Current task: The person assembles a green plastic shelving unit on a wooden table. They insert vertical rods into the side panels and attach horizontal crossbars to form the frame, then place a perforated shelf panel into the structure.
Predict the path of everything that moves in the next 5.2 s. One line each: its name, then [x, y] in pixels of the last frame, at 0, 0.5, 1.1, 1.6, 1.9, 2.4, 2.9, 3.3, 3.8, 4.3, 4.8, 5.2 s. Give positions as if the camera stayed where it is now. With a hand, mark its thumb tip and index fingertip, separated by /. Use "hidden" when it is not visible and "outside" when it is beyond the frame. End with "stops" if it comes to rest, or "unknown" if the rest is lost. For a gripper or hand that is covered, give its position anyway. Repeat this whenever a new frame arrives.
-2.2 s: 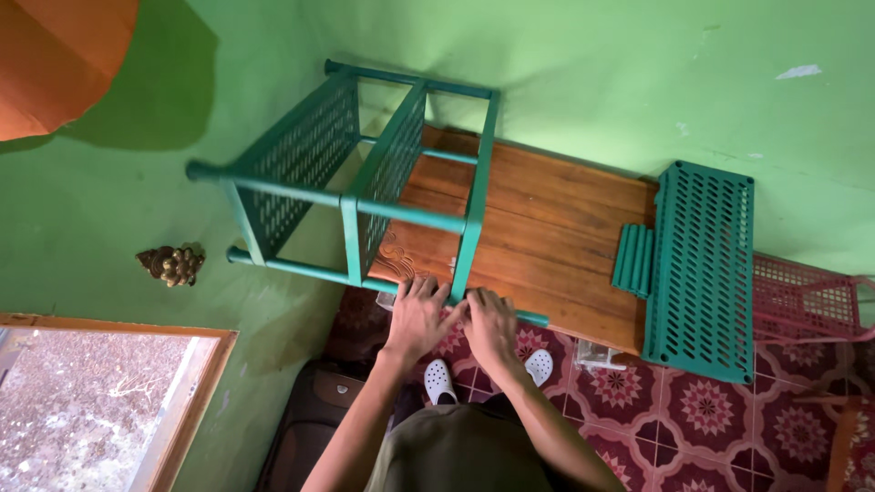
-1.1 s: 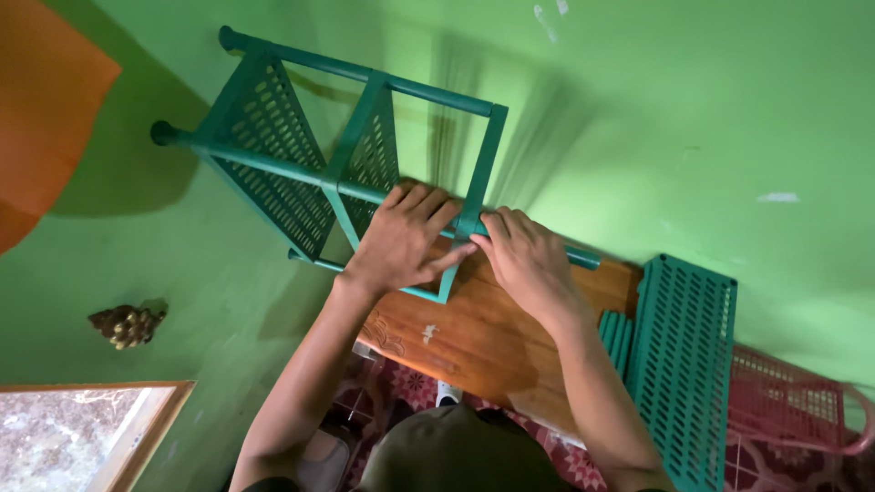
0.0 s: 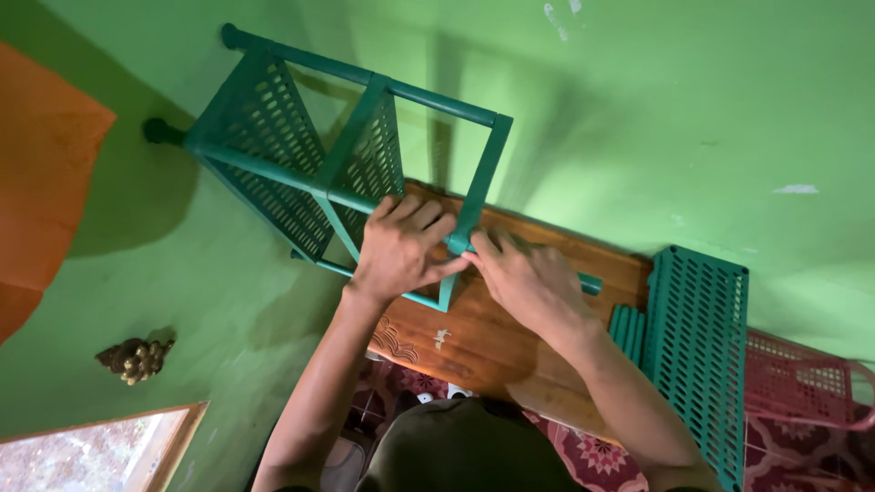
green plastic shelving frame: [342, 167] [341, 156] [331, 156] [328, 176] [328, 176] [328, 176] [328, 176] [328, 176] [328, 176] [340, 172] [347, 182] [345, 185]
green plastic rod: [539, 265] [541, 266] [514, 300] [556, 348] [613, 369] [603, 340] stops
green perforated shelf panel: [473, 216] [470, 212] [465, 221] [443, 217] [443, 217] [443, 217] [443, 217] [443, 217] [443, 217] [472, 221] [486, 217] [488, 216]
left hand: [469, 257]/[445, 227] [465, 257]/[448, 226] [467, 261]/[448, 214] [550, 362]/[546, 342] [611, 388]/[602, 370] [611, 360]/[599, 350] [616, 359]/[602, 347] [601, 355]/[598, 357] [457, 318]/[452, 316] [438, 260]/[414, 224] [483, 259]/[465, 224] [488, 260]/[460, 219]
right hand: [474, 257]/[488, 242] [480, 263]/[496, 251] [497, 301]/[507, 289] [557, 321]/[559, 314] [618, 349]/[623, 342] [635, 376]/[635, 375] [638, 377]/[633, 375] [620, 351]/[622, 371] [503, 319]/[502, 309] [443, 266]/[467, 222] [467, 258]/[477, 230] [480, 248]/[485, 236]

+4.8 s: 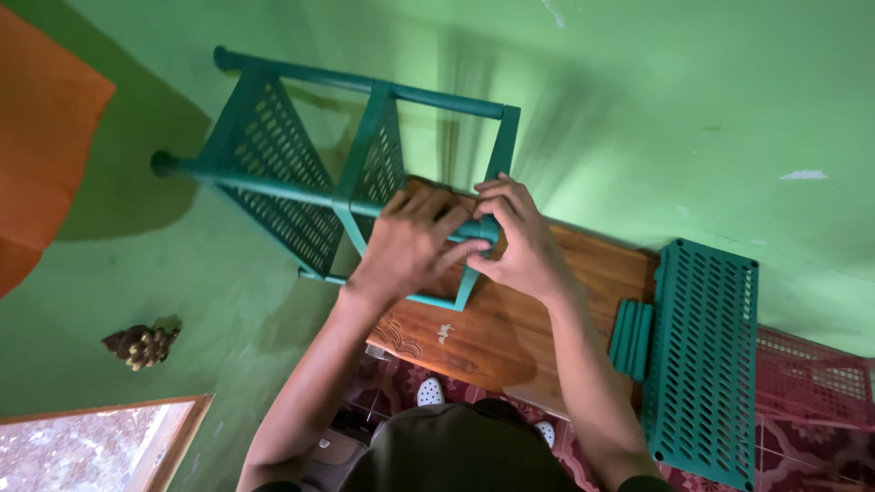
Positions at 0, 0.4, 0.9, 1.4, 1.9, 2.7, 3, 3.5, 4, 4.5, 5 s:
green plastic shelving frame: [353, 178] [351, 181] [352, 179] [354, 181] [368, 177] [365, 177] [368, 191] [387, 231] [398, 266] [415, 262] [440, 245]
green perforated shelf panel: [489, 208] [493, 207] [491, 204] [491, 206] [500, 211] [505, 223] [509, 240] [537, 293] [551, 308] [541, 306] [535, 286]
left hand: [485, 248]/[467, 212] [491, 249]/[463, 208] [498, 251]/[457, 224] [497, 253]/[456, 227] [496, 266]/[446, 237] [484, 281]/[469, 258] [494, 319]/[476, 277] [525, 275]/[522, 215] [567, 320]/[540, 278] [538, 390]/[511, 351] [510, 397]/[487, 372]
right hand: [469, 249]/[479, 219] [483, 238]/[488, 226] [487, 243]/[487, 227] [481, 240]/[484, 227] [484, 250]/[485, 240] [507, 175]/[547, 126] [516, 195]/[529, 156] [546, 260]/[565, 210] [544, 324]/[560, 274] [510, 374]/[529, 342] [501, 392]/[507, 378]

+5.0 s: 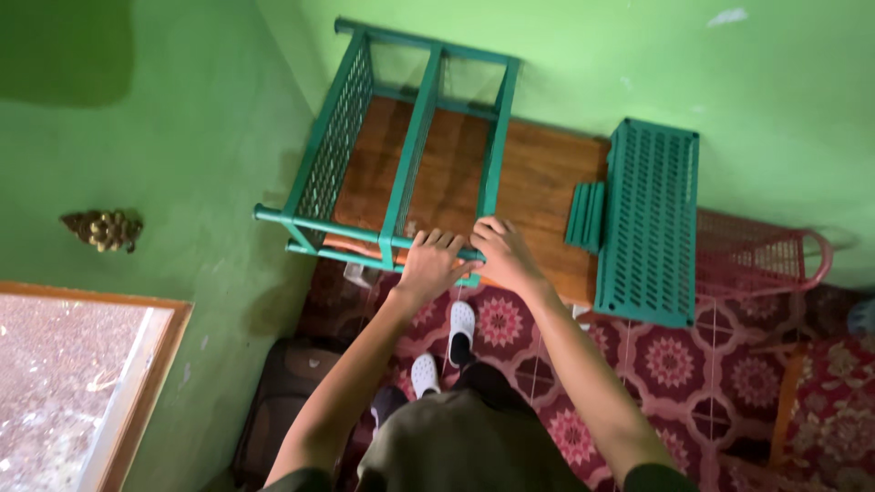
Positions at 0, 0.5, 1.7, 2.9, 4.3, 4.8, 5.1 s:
green plastic shelving frame: [403, 157] [408, 164] [398, 155] [395, 130] [375, 115] [382, 80] [382, 86]
green perforated shelf panel: [494, 167] [496, 169] [488, 166] [503, 135] [507, 143] [525, 105] [521, 111]
green plastic rod: hidden hidden hidden hidden [475, 32] outside [482, 5]
left hand: [479, 265]/[456, 249] [478, 278]/[461, 258] [411, 188]/[387, 173] [386, 198]/[383, 194] [404, 218]/[370, 203] [534, 155]/[505, 108] [527, 161]/[497, 132]
right hand: [470, 264]/[474, 250] [475, 270]/[475, 256] [473, 195]/[493, 189] [479, 210]/[490, 199] [461, 235]/[493, 222] [507, 162]/[532, 116] [517, 154]/[521, 132]

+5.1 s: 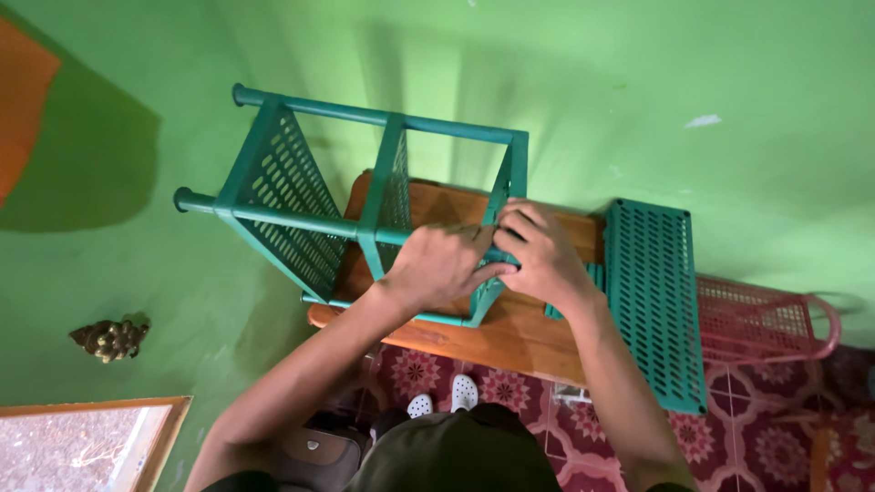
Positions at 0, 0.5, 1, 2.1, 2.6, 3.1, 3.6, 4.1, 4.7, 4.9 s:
green plastic shelving frame: [366, 205] [362, 205] [345, 215] [347, 256] [358, 256] [380, 247] [379, 243] [378, 244] [359, 239] [348, 242]
green perforated shelf panel: [502, 221] [504, 222] [493, 227] [481, 265] [470, 265] [471, 245] [473, 240] [479, 245] [494, 258] [506, 261]
green plastic rod: [458, 130] [458, 128] [443, 139] [405, 246] [402, 314] [412, 350] [416, 346] [414, 347] [409, 350] [400, 354]
left hand: [510, 272]/[480, 240] [520, 283]/[485, 235] [526, 281]/[489, 223] [454, 265]/[442, 241] [456, 341]/[431, 313] [454, 366]/[436, 342] [461, 362]/[437, 344] [466, 365]/[434, 355] [466, 357]/[443, 346] [485, 374]/[476, 343]
right hand: [501, 260]/[502, 242] [498, 272]/[494, 237] [500, 158]/[510, 132] [457, 265]/[464, 243] [446, 332]/[455, 311] [451, 367]/[449, 346] [453, 358]/[452, 343] [459, 357]/[457, 347] [474, 366]/[480, 356] [486, 369]/[493, 356]

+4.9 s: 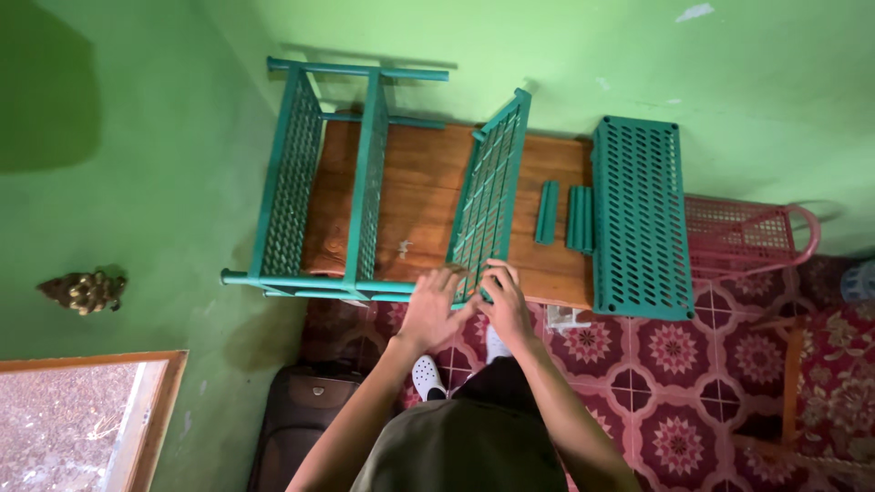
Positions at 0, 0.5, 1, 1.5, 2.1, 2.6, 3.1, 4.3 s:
green perforated shelf panel: [488, 195] [530, 193] [621, 224] [628, 235] [629, 229] [631, 218] stops
left hand: [475, 302]/[464, 275] [492, 263]/[497, 265] [553, 277]/[551, 268] [585, 288]/[580, 275] [584, 284]/[575, 271] [565, 262]/[553, 285] [416, 282]/[407, 258] [370, 287]/[344, 262]
right hand: [476, 300]/[481, 287] [532, 304]/[541, 304] [667, 292]/[684, 279] [670, 294]/[681, 280] [671, 282]/[682, 273] [610, 266]/[609, 263] [497, 266]/[494, 266] [380, 297]/[378, 272]

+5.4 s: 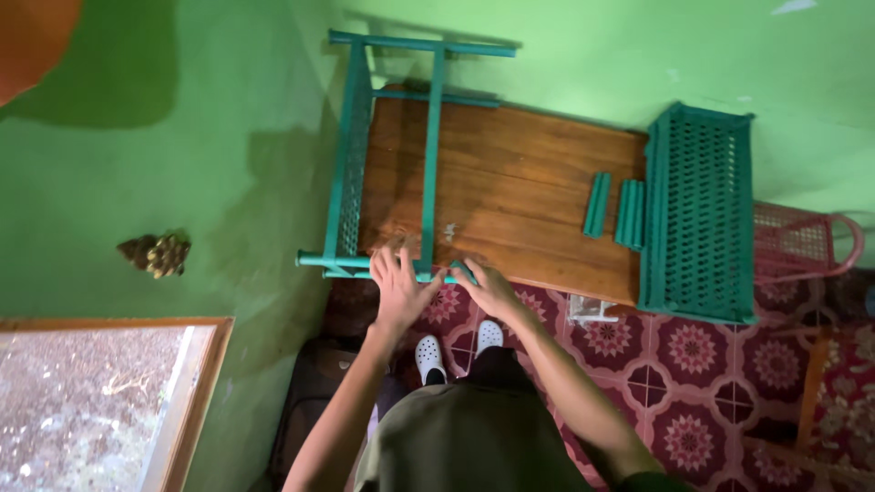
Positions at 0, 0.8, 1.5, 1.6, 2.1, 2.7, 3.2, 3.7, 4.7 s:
green plastic rod: [472, 276] [562, 254] [610, 232] [607, 233] [602, 217] [608, 211] [617, 207] stops
left hand: [443, 271]/[411, 239] [548, 276]/[543, 270] [592, 246]/[582, 237] [595, 245]/[585, 238] [581, 239]/[579, 216] [581, 244]/[573, 219] [539, 224]/[534, 231] [457, 253]/[439, 237] [450, 265]/[418, 229]
right hand: [454, 273]/[464, 266] [572, 249]/[571, 250] [610, 245]/[618, 227] [606, 241]/[613, 225] [591, 227]/[604, 213] [596, 227]/[602, 227] [567, 214]/[572, 218] [472, 254]/[471, 249] [443, 292]/[451, 278]

